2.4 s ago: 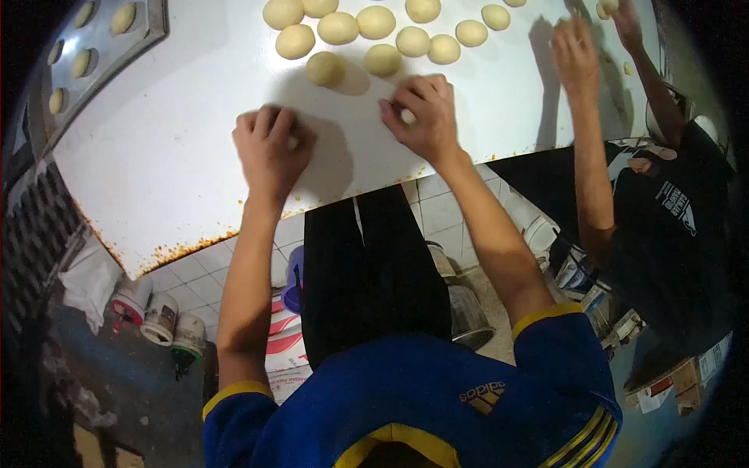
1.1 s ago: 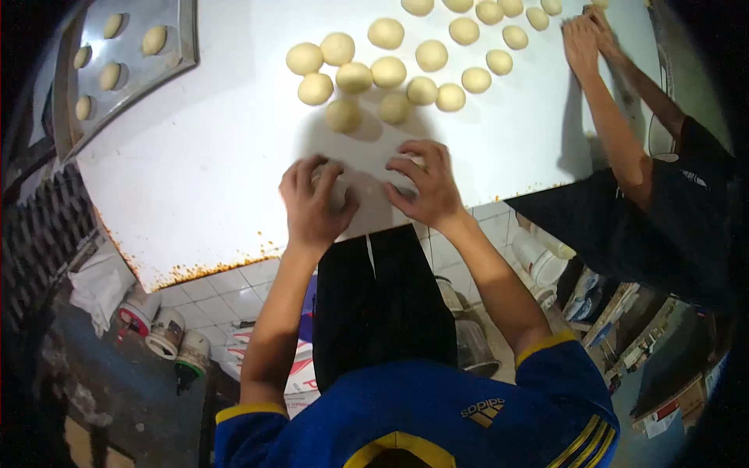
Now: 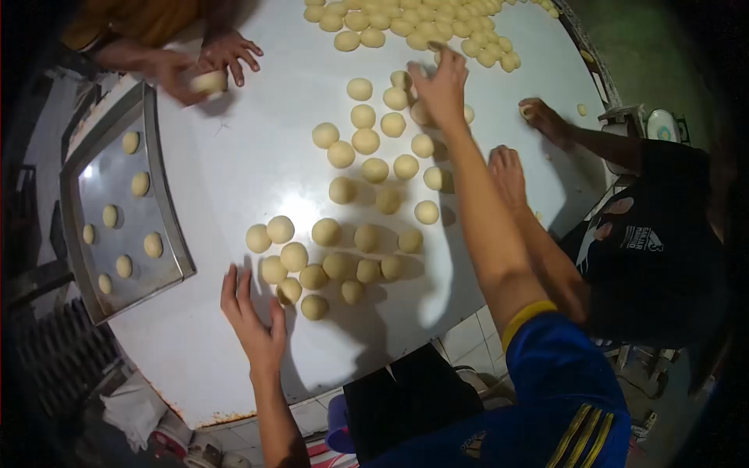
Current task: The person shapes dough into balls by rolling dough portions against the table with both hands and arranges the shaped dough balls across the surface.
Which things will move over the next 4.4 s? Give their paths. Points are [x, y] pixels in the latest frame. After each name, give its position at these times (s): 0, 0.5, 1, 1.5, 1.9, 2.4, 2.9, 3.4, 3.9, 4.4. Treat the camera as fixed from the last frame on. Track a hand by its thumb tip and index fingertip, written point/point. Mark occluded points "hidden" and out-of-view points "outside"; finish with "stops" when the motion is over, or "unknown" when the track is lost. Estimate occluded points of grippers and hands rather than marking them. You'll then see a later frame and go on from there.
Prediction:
pale dough ball: hidden [436, 42] [328, 366] [313, 371] [305, 360] [331, 357] [318, 371] [309, 344] [331, 362] [305, 356]
pale dough ball: hidden [451, 44] [374, 362] [393, 331] [385, 326] [367, 346] [394, 348] [375, 324] [372, 351] [389, 327]
left hand: [270, 300]/[246, 270] [287, 339]/[263, 315] [331, 360]/[325, 352] [317, 368]/[305, 361] [311, 351]/[300, 348] [342, 350]/[334, 344] [327, 367]/[317, 364] [316, 341]/[309, 339] [344, 357]/[339, 356] [311, 353]/[304, 350]
right hand: [408, 67]/[433, 43] [428, 47]/[440, 35] [361, 371]/[348, 348] [375, 342]/[377, 338] [368, 334]/[372, 331] [346, 350]/[350, 347] [375, 351]/[381, 350] [353, 330]/[359, 328] [352, 350]/[358, 349] [369, 332]/[375, 331]

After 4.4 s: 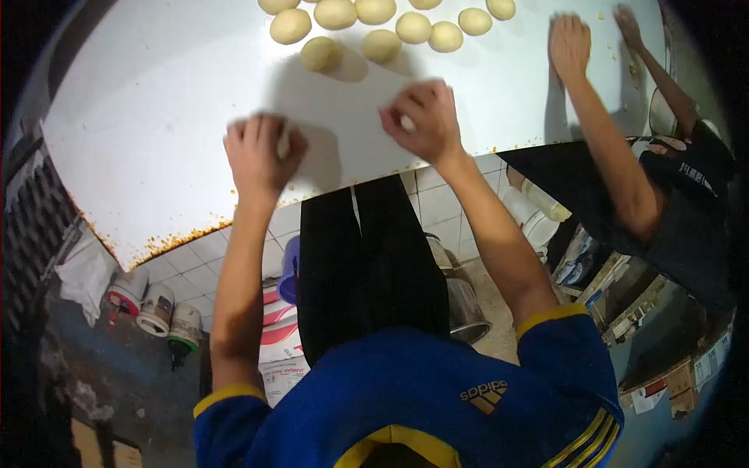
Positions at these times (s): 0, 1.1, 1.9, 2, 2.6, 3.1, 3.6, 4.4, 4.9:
pale dough ball: [280, 143] [279, 121] [288, 133] [285, 120] outside stops
pale dough ball: [410, 122] [398, 109] [407, 118] [408, 92] outside stops
pale dough ball: hidden hidden hidden hidden hidden hidden [308, 73] [285, 140] [283, 178]
pale dough ball: hidden hidden hidden hidden hidden hidden [369, 63] [371, 136] [396, 163]
left hand: [291, 135]/[283, 126] [294, 109]/[287, 103] [288, 144]/[292, 104] [285, 140]/[297, 94] outside outside [325, 77]/[311, 48] [311, 132]/[296, 118] [314, 174]/[298, 158]
right hand: [383, 117]/[394, 116] [372, 99]/[383, 101] [410, 137]/[395, 106] [417, 116]/[391, 79] outside unknown

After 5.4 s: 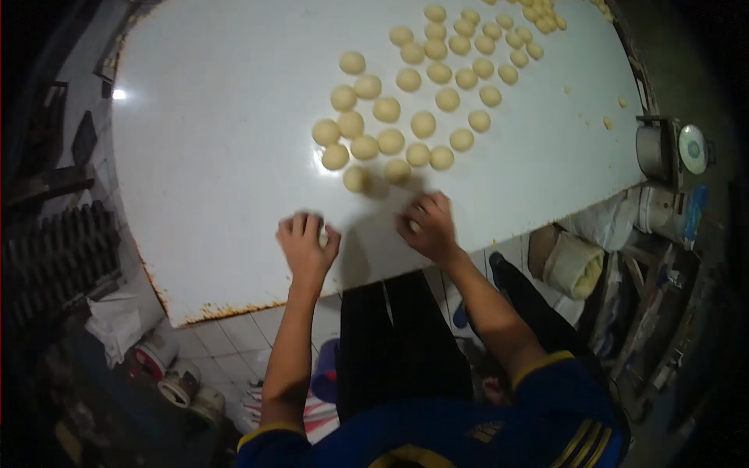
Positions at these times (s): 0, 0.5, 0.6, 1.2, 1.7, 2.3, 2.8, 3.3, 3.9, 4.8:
pale dough ball: [318, 238] [353, 255] [330, 265] [351, 257] [325, 242] [343, 258] [333, 226] [349, 232] [369, 205] [369, 205]
pale dough ball: [417, 225] [395, 250] [419, 254] [399, 251] [422, 224] [416, 246] [422, 214] [423, 221] [402, 198] [402, 198]
left hand: [330, 227]/[321, 221] [360, 249]/[353, 238] [342, 260]/[334, 251] [363, 248]/[357, 242] [335, 233]/[329, 229] [359, 251]/[356, 248] [345, 216]/[340, 213] [356, 243]/[352, 215] [345, 241]/[332, 215] [435, 129]/[383, 108]
right hand: [399, 221]/[406, 219] [376, 247]/[383, 246] [404, 246]/[411, 244] [380, 247]/[388, 245] [404, 220]/[412, 221] [396, 240]/[403, 241] [403, 208]/[412, 210] [419, 237]/[415, 211] [505, 70]/[516, 60] [519, 17]/[505, 5]

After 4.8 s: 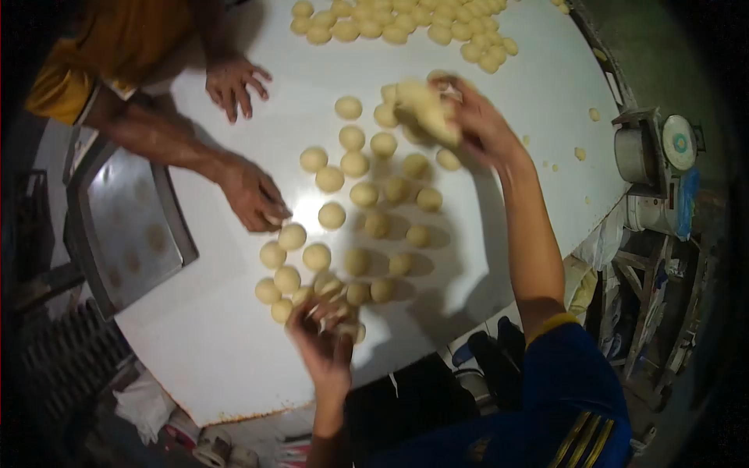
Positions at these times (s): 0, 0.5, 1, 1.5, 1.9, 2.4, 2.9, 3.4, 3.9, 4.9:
pale dough ball: [415, 98] [304, 373] [297, 363] [311, 384] [293, 382] [290, 364] [311, 383] [282, 364] [310, 372] [307, 360]
pale dough ball: [441, 123] [416, 339] [396, 324] [414, 346] [429, 333] [410, 311] [414, 343] [418, 308] [405, 336] [407, 323]
left hand: [344, 331]/[299, 296] [308, 377]/[296, 365] [305, 358]/[294, 352] [319, 379]/[309, 376] [302, 376]/[292, 375] [300, 357]/[292, 357] [318, 376]/[309, 375] [288, 358]/[281, 356] [320, 366]/[313, 363] [313, 357]/[305, 352]
right hand: [441, 112]/[424, 87] [408, 350]/[406, 337] [380, 330]/[385, 330] [393, 349]/[401, 348] [408, 335]/[415, 336] [389, 318]/[398, 322] [393, 342]/[403, 344] [396, 313]/[404, 317] [384, 335]/[393, 339] [387, 327]/[395, 329]

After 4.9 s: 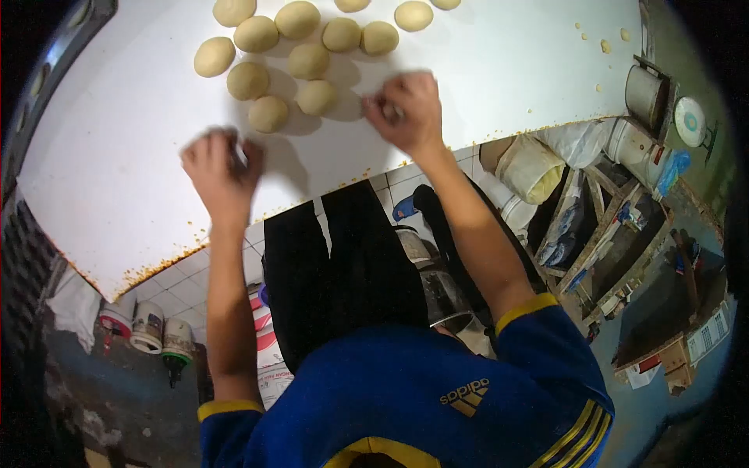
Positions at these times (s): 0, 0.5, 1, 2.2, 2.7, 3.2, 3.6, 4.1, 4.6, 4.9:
pale dough ball: [234, 157] [216, 162] [185, 27] [191, 26] stops
pale dough ball: [392, 111] [419, 107] outside outside outside outside outside hidden hidden hidden
pale dough ball: hidden hidden hidden hidden [480, 32] [294, 199] [234, 200] [229, 169] [254, 204] [261, 195]
pale dough ball: hidden hidden hidden hidden [516, 57] [303, 160] [395, 149] [380, 117] [391, 158] [380, 154]
left hand: [245, 146]/[233, 136] [240, 157]/[218, 129] [193, 28]/[176, 5] outside [483, 30]/[469, 13] [266, 182]/[279, 177] [243, 187]/[233, 184] [245, 153]/[226, 147] [262, 184]/[249, 178] [274, 179]/[260, 173]
right hand: [368, 102]/[382, 105] [398, 109]/[401, 89] outside unknown

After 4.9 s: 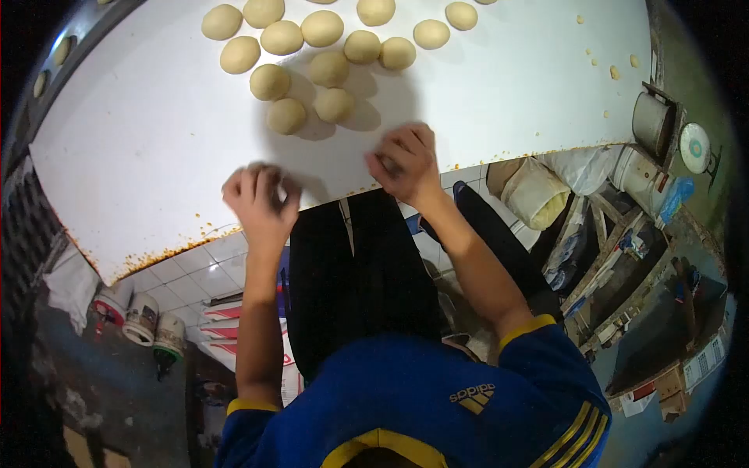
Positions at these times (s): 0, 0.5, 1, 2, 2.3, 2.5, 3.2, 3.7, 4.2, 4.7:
pale dough ball: [272, 194] [232, 181] [270, 168] [255, 159] [239, 156] [254, 190] [245, 188] [232, 168] outside outside
pale dough ball: [391, 165] [431, 127] [384, 137] [397, 115] [421, 106] [419, 146] [432, 139] [432, 118] outside outside
left hand: [286, 181]/[273, 173] [243, 164]/[229, 160] [279, 155]/[270, 146] [265, 146]/[256, 135] [247, 137]/[239, 131] [260, 170]/[258, 163] [255, 174]/[245, 167] [244, 185]/[233, 151] outside [381, 15]/outside
right hand: [368, 156]/[381, 156] [411, 115]/[419, 115] [364, 131]/[375, 131] [377, 107]/[389, 108] [393, 93]/[406, 97] [396, 136]/[407, 139] [411, 126]/[423, 128] [424, 134]/[420, 108] outside unknown

